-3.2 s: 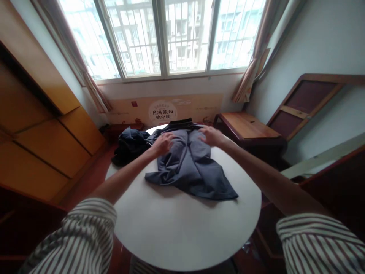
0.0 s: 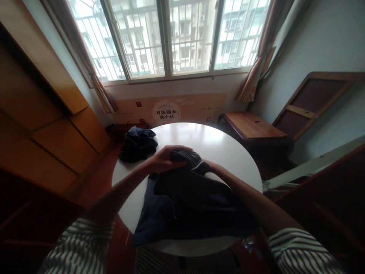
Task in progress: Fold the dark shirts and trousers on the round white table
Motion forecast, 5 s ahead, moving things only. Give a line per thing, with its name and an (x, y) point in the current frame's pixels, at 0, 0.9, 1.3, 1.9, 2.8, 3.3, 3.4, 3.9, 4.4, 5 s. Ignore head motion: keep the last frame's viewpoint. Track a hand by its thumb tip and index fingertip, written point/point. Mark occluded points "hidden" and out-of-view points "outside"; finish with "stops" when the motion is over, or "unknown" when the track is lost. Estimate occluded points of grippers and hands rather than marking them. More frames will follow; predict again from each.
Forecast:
dark grey polo shirt: (188, 196) (187, 162) (187, 161) (185, 156) (193, 176) stops
left hand: (187, 163)/(191, 153) (163, 131)/(163, 129) (168, 191)/(164, 173) (156, 181)/(161, 177) (156, 220)/(154, 219) (156, 151)/(156, 142) (155, 150)/(155, 141) (156, 143)/(154, 142) (155, 135)/(154, 135) (178, 141)/(179, 140)

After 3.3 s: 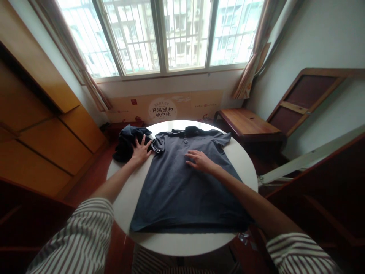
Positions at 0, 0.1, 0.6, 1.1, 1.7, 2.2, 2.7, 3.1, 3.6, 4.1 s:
left hand: (152, 150)/(151, 140) (151, 149)/(151, 140) (152, 142)/(150, 141) (151, 133)/(149, 134) (175, 139)/(175, 138) (178, 131)/(174, 130) (184, 130)/(182, 128) (182, 129)/(183, 128) (188, 133)/(189, 131) (187, 135)/(187, 132)
right hand: (187, 163)/(185, 155) (179, 163)/(177, 154) unknown

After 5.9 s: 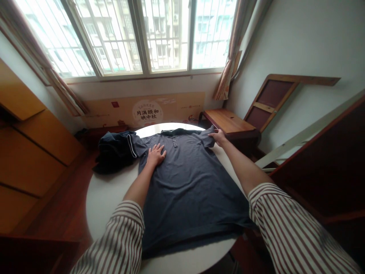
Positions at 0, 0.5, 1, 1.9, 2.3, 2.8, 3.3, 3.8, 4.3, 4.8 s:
left hand: (165, 151)/(163, 145) (165, 151)/(163, 146) (165, 151)/(164, 147) (160, 249)/(166, 241) (145, 247)/(160, 243) (123, 258)/(126, 272) (135, 220)/(129, 225) (137, 143)/(128, 144) (150, 146)/(151, 140) (160, 155)/(159, 147)
right hand: (208, 136)/(213, 130) (215, 139)/(219, 130) (204, 171)/(200, 167) (213, 227)/(207, 229) (218, 222)/(206, 220) (265, 229)/(249, 224) (224, 217)/(226, 215) (140, 205)/(137, 188) (137, 209)/(136, 188) (134, 223)/(132, 196)

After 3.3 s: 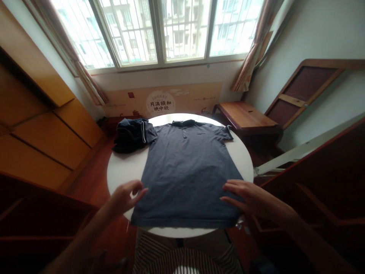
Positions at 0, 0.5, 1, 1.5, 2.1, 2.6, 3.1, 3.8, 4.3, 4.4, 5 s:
left hand: (144, 189)/(140, 193) (149, 130)/(141, 130) (161, 133)/(162, 128) (169, 142)/(169, 136) (167, 135)/(167, 134) (162, 126)/(157, 125) (158, 124)/(158, 122) (178, 133)/(180, 129) (160, 221)/(167, 214) (158, 217)/(166, 214) (134, 212)/(149, 206)
right hand: (223, 198)/(225, 197) (149, 181)/(148, 167) (147, 183)/(146, 168) (144, 193)/(143, 173) (186, 146)/(184, 147) (191, 125)/(195, 119) (191, 121)/(192, 118) (189, 164)/(191, 153) (203, 228)/(194, 206) (200, 224)/(193, 208) (230, 209)/(215, 202)

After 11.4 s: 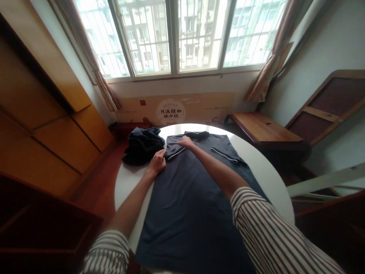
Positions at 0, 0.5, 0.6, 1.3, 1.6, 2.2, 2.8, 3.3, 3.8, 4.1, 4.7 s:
dark grey polo shirt: (197, 189) (196, 189) (197, 188) (199, 188) (199, 188) (199, 189) (196, 189) (200, 190) (204, 191) (205, 192) (207, 195)
left hand: (163, 159)/(167, 150) (163, 155)/(166, 154) (163, 155)/(166, 155) (163, 157)/(166, 155) (161, 156)/(166, 153) (163, 156)/(166, 156) (170, 158)/(172, 157) (168, 162)/(172, 156) (160, 265)/(173, 236) (131, 255)/(150, 254) (133, 266)/(135, 273)
right hand: (178, 144)/(180, 142) (178, 141)/(180, 141) (173, 139)/(176, 139) (165, 140)/(169, 139) (173, 145)/(176, 142) (168, 139)/(171, 139) (178, 149)/(178, 145) (239, 208)/(234, 191) (286, 258)/(285, 244) (295, 267)/(284, 257) outside/(305, 263)

